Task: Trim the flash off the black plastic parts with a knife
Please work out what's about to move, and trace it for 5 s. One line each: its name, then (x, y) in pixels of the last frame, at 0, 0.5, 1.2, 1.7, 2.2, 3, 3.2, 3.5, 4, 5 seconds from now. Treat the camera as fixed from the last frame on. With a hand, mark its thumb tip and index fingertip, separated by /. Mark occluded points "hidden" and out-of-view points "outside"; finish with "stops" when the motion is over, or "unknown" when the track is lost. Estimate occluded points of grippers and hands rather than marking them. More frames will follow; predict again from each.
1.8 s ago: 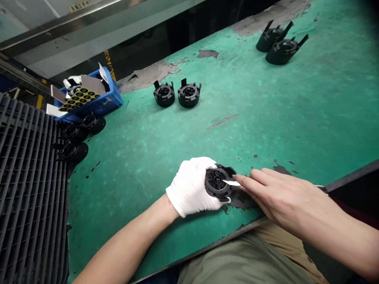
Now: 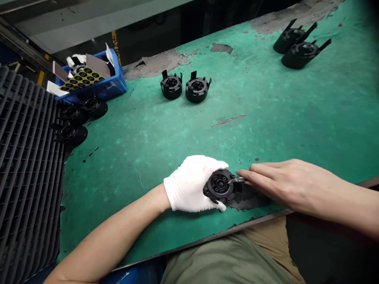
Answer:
round black plastic part with tabs: (221, 185) (221, 185) (219, 183) (214, 180) (215, 179) (217, 181) (217, 182) (217, 181) (217, 181) (218, 185)
slim metal trimming knife: (239, 179) (238, 178) (262, 155) (239, 180) (233, 174) (237, 188) (235, 188) (235, 187) (233, 187) (241, 181)
left hand: (232, 215)/(226, 178) (231, 213)/(225, 182) (231, 214)/(217, 175) (230, 213)/(216, 160) (233, 212)/(216, 175) (227, 210)/(224, 166) (224, 205)/(224, 164) (223, 204)/(224, 166) (225, 206)/(225, 165) (219, 210)/(230, 167)
right hand: (264, 174)/(238, 177) (251, 166)/(241, 174) (266, 159)/(253, 154) (249, 185)/(238, 174) (252, 170)/(235, 173) (264, 196)/(237, 179) (264, 196)/(235, 181) (267, 194)/(239, 180) (264, 195)/(235, 179) (256, 182)/(238, 178)

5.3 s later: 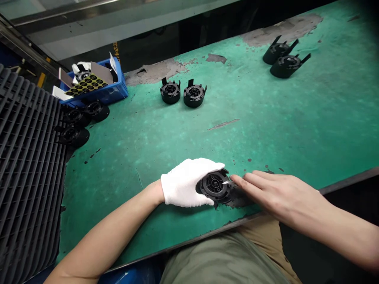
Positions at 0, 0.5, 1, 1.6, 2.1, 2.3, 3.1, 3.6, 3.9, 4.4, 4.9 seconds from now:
round black plastic part with tabs: (215, 185) (214, 185) (214, 184) (216, 182) (215, 184) (214, 183) (248, 119) (230, 137) (186, 171) (179, 174) (179, 175)
slim metal trimming knife: (231, 182) (233, 185) (231, 180) (255, 156) (263, 174) (266, 181) (266, 163) (266, 147) (226, 181) (226, 156) (229, 155)
left hand: (215, 207)/(224, 168) (215, 206)/(225, 167) (215, 205)/(224, 166) (215, 204)/(225, 162) (228, 214)/(200, 170) (228, 191)/(210, 187) (174, 170)/(164, 159) (198, 180)/(171, 159) (204, 184)/(179, 158) (181, 192)/(158, 170) (195, 191)/(163, 164)
right hand: (254, 184)/(231, 179) (257, 182)/(232, 177) (250, 181)/(227, 179) (270, 165)/(246, 152) unknown

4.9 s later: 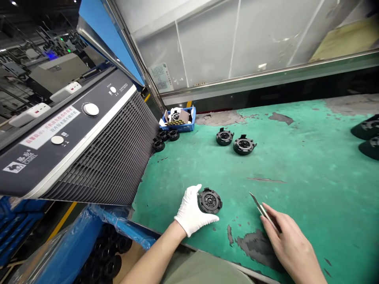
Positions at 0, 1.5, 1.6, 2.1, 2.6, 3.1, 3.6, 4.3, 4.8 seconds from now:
round black plastic part with tabs: (210, 202) (224, 233) (220, 226) (225, 228) (217, 223) (221, 225) stops
slim metal trimming knife: (264, 211) (255, 231) (254, 230) (246, 236) (240, 244) (230, 239) (230, 235) (225, 236) (226, 236)
left hand: (218, 223)/(200, 186) (218, 228)/(229, 218) (214, 219)/(222, 209) (215, 220)/(226, 213) (213, 220)/(220, 209) (215, 218)/(221, 212) stops
right hand: (262, 218)/(260, 206) (258, 240)/(251, 226) (255, 237)/(249, 229) (251, 245)/(241, 230) (250, 257)/(236, 239) (248, 260)/(233, 243) (245, 247)/(237, 250) (238, 248)/(234, 253) unknown

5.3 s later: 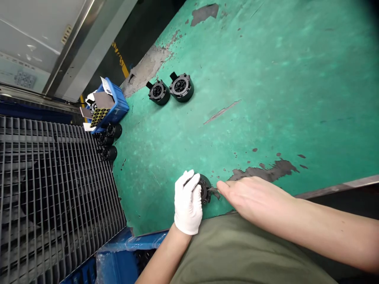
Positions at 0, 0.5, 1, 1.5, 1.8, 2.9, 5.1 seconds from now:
slim metal trimming knife: (215, 190) (215, 190) (222, 176) (228, 175) (215, 182) (212, 201) hidden
left hand: (194, 187)/(197, 175) (194, 187)/(198, 175) (197, 188)/(192, 175) (207, 192)/(195, 178) stops

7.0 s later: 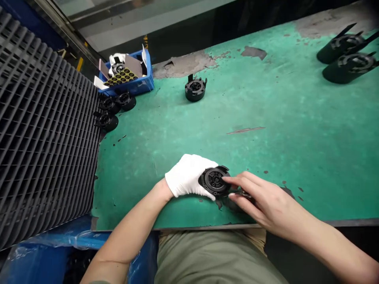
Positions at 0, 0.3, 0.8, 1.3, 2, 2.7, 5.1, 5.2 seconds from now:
slim metal trimming knife: (244, 194) (234, 191) (245, 178) (237, 183) (235, 176) (234, 180) stops
left hand: (224, 204)/(220, 175) (224, 200)/(218, 176) (229, 205)/(219, 167) (230, 198)/(218, 169) (228, 199)/(215, 157) (231, 199)/(221, 178) (230, 201)/(220, 170) (230, 201)/(220, 171)
right hand: (233, 192)/(223, 184) (227, 189)/(219, 185) (257, 182)/(239, 176) (249, 189)/(234, 184) (246, 181)/(242, 181) (256, 187)/(234, 179) (244, 189)/(240, 186) (246, 191)/(238, 186)

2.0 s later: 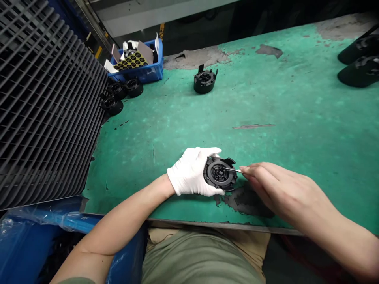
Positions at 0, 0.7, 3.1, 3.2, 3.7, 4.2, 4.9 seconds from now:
left hand: (227, 197)/(217, 152) (231, 195)/(222, 173) (230, 198)/(222, 166) (230, 198)/(222, 167) (228, 197)/(223, 166) (230, 198)/(223, 168) (228, 198)/(223, 164)
right hand: (250, 176)/(245, 177) (261, 184)/(236, 174) (246, 185)/(243, 183) (249, 187)/(240, 183) (253, 185)/(234, 176) (262, 185)/(235, 173) (246, 180)/(238, 173)

